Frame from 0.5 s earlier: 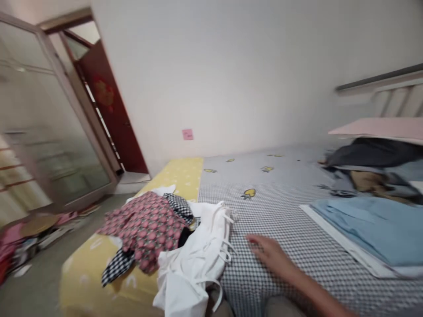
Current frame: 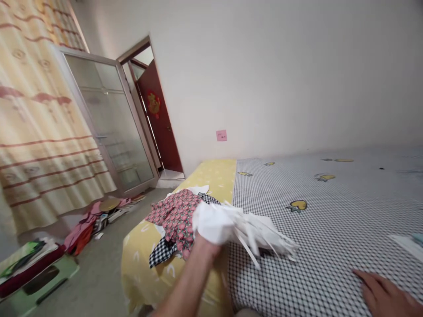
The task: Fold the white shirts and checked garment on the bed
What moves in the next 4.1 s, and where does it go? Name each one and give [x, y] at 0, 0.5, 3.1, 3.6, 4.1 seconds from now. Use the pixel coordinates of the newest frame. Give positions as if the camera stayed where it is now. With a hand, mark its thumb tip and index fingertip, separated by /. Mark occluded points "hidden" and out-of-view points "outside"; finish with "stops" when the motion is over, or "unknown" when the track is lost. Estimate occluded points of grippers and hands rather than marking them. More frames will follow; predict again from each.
light blue shirt: [418, 239] [418, 239] [418, 239] outside [276, 262]

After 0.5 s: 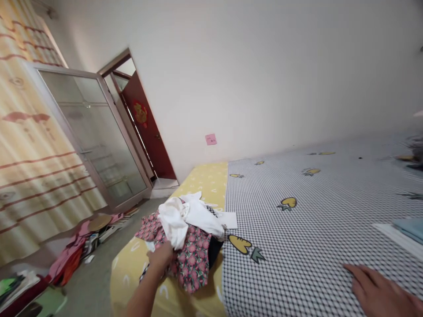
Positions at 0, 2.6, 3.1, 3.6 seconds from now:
light blue shirt: [411, 229] [411, 229] outside [267, 271]
right hand: [351, 287]/[343, 270] [311, 244]/[304, 235] outside [329, 284]/[316, 276]

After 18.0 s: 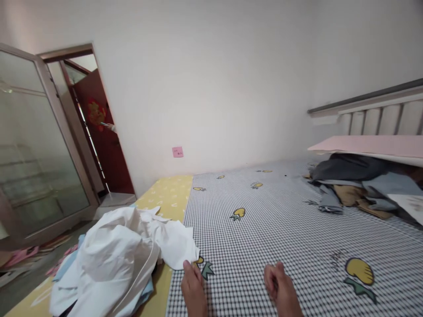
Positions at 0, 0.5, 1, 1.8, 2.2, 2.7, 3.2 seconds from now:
left hand: [181, 266]/[194, 289] [200, 260]/[210, 282] [202, 266]/[212, 291] [205, 275]/[212, 301] stops

